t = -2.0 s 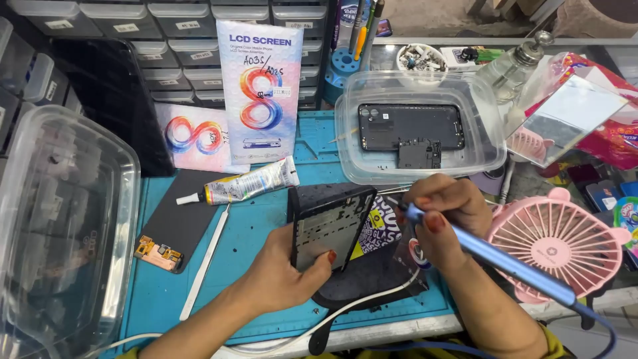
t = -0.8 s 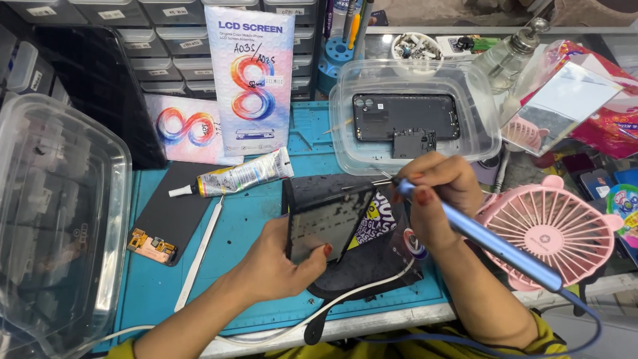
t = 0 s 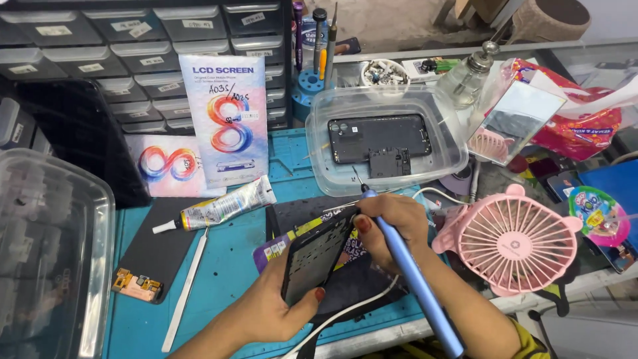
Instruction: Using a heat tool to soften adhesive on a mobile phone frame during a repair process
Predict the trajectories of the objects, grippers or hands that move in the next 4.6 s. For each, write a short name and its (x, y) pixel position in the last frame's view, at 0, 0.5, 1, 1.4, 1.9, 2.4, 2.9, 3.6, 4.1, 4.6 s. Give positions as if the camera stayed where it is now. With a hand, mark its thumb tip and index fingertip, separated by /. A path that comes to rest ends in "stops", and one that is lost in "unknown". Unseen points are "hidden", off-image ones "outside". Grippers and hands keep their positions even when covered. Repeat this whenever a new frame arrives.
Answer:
black phone frame with metal plate: (317, 257) (322, 266) (324, 265) (302, 242) (302, 243) (302, 245) (303, 244) (301, 243) (300, 241) (297, 240)
blue corded heat tool: (411, 269) (408, 271) (399, 282) (435, 276) (467, 231) (466, 212) (461, 206) (453, 203) (445, 208) (441, 209)
left hand: (323, 285)/(338, 247) (335, 298)/(338, 264) (339, 298)/(339, 270) (321, 277)/(334, 257) (296, 249)/(296, 228) (295, 249)/(294, 232) (294, 249)/(291, 234) (293, 251)/(288, 239) (301, 255)/(294, 239) (320, 255)/(318, 235)
right hand: (361, 219)/(357, 216) (357, 222)/(360, 226) (363, 222)/(364, 223) (387, 227)/(365, 227) (390, 198)/(394, 200) (386, 191)/(388, 199) (386, 187)/(387, 197) (381, 189)/(384, 199) (376, 189)/(380, 198) (374, 189)/(376, 197)

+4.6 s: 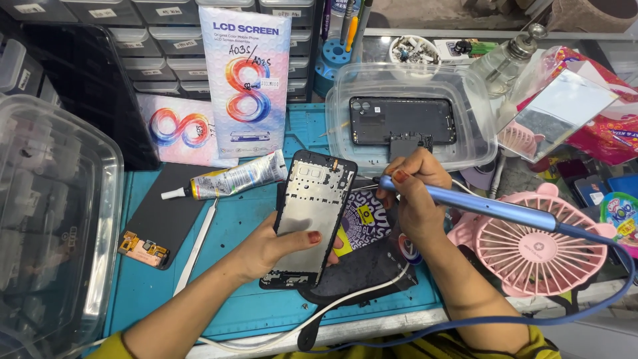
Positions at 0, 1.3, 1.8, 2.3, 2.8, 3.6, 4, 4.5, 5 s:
blue corded heat tool: (468, 201) (461, 213) (461, 213) (462, 215) (458, 214) (453, 220) (450, 227) (450, 224) (455, 227)
left hand: (334, 237)/(331, 216) (327, 235)/(330, 220) (326, 233)/(331, 220) (325, 234)/(331, 225) (327, 232)/(330, 220) (337, 235)/(339, 229) (320, 234)/(331, 243) (321, 233)/(327, 245) (317, 232)/(326, 248)
right hand: (396, 173)/(396, 182) (390, 177)/(389, 188) (390, 177)/(390, 188) (391, 175)/(392, 187) (386, 179)/(388, 190) (385, 181)/(389, 188) (383, 186)/(388, 194) (376, 191)/(385, 199) (388, 193)/(395, 201)

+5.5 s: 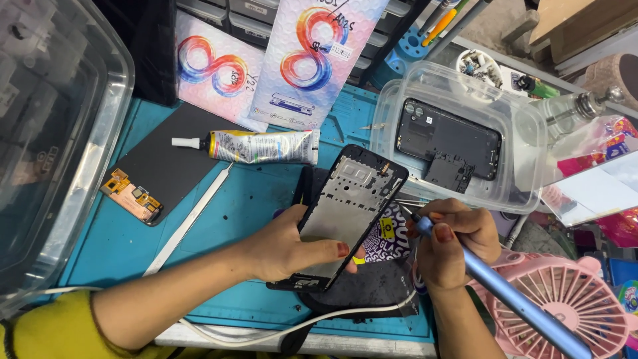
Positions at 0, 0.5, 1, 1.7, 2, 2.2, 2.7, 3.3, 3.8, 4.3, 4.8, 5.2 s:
black phone frame with metal plate: (341, 217) (341, 218) (341, 215) (339, 215) (336, 210) (335, 208) (336, 210) (334, 215) (318, 214) (317, 211) stops
blue corded heat tool: (496, 287) (491, 287) (494, 287) (498, 279) (487, 291) (481, 286) (482, 273) (485, 229) (487, 219) (481, 220) (480, 235) (473, 239)
left hand: (356, 246)/(360, 262) (356, 246)/(359, 264) (357, 246)/(360, 253) (345, 248)/(333, 230) (351, 244)/(336, 227) (347, 230)/(337, 228) (342, 231)/(334, 241) (344, 232)/(345, 233) (337, 233)/(332, 235) (337, 232)/(325, 223) (340, 230)/(331, 223) (334, 227)/(326, 222)
right hand: (436, 221)/(436, 229) (429, 219)/(429, 230) (420, 232)/(427, 243) (421, 235)/(426, 237) (418, 226)/(418, 233) (415, 226)/(419, 232) (407, 223)/(414, 231) (413, 207)/(413, 215) (414, 204)/(418, 212) (413, 203)/(418, 213) (413, 207)/(416, 217) (404, 214)/(407, 223)

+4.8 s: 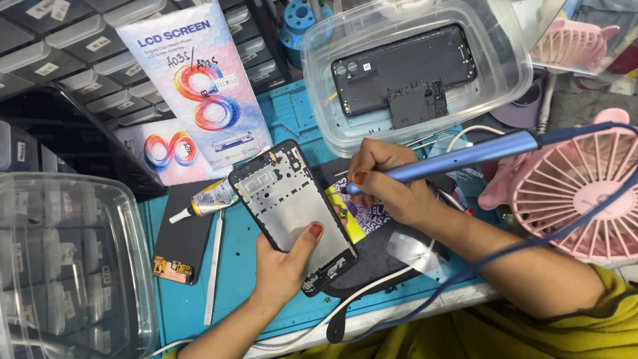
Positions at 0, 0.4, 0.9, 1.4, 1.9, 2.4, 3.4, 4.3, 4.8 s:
blue corded heat tool: (442, 165) (439, 172) (439, 181) (439, 195) (438, 206) (439, 184) (442, 177) (442, 176) (439, 172)
right hand: (359, 175)/(367, 183) (356, 185)/(362, 192) (353, 183)/(362, 192) (350, 191)/(365, 201) (350, 196)/(361, 204) (348, 194)/(361, 204) (350, 188)/(361, 200) (349, 191)/(362, 203) (349, 196)/(360, 206)

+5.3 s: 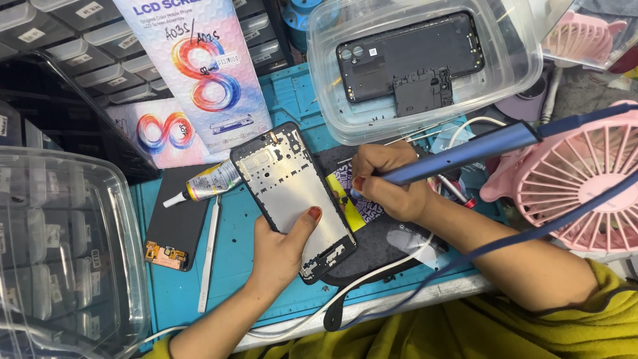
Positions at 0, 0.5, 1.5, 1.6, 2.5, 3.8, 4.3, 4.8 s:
black phone frame with metal plate: (293, 201) (285, 197) (240, 190) (236, 189) (222, 187) (220, 188) (232, 184) (273, 187)
blue corded heat tool: (447, 161) (445, 157) (392, 253) (397, 254) (404, 262) (402, 260) (419, 251) (440, 161)
left hand: (314, 210)/(314, 217) (303, 204)/(301, 202) (256, 180)/(270, 168) (247, 178)/(264, 165) (237, 177)/(244, 171) (242, 172)/(239, 180) (260, 167)/(246, 177) (296, 199)/(288, 187)
right hand: (352, 180)/(363, 191) (351, 181)/(361, 190) (320, 203)/(332, 196) (321, 206)/(334, 201) (326, 205)/(342, 205) (324, 208)/(341, 207) (332, 205)/(346, 199) (343, 172)/(357, 188)

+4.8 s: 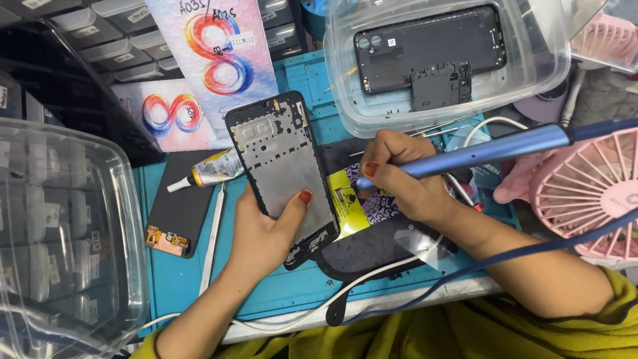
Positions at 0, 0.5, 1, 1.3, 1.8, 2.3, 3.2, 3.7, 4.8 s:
black phone frame with metal plate: (283, 178) (291, 186) stops
left hand: (307, 192)/(299, 179) (312, 196)/(306, 189) stops
right hand: (359, 166)/(372, 183) (356, 168)/(366, 183) (359, 173)/(370, 187) (358, 174)/(370, 188) (358, 174)/(371, 190) (357, 175)/(372, 189) (359, 176)/(373, 190) (357, 180)/(372, 194) (361, 175)/(373, 189)

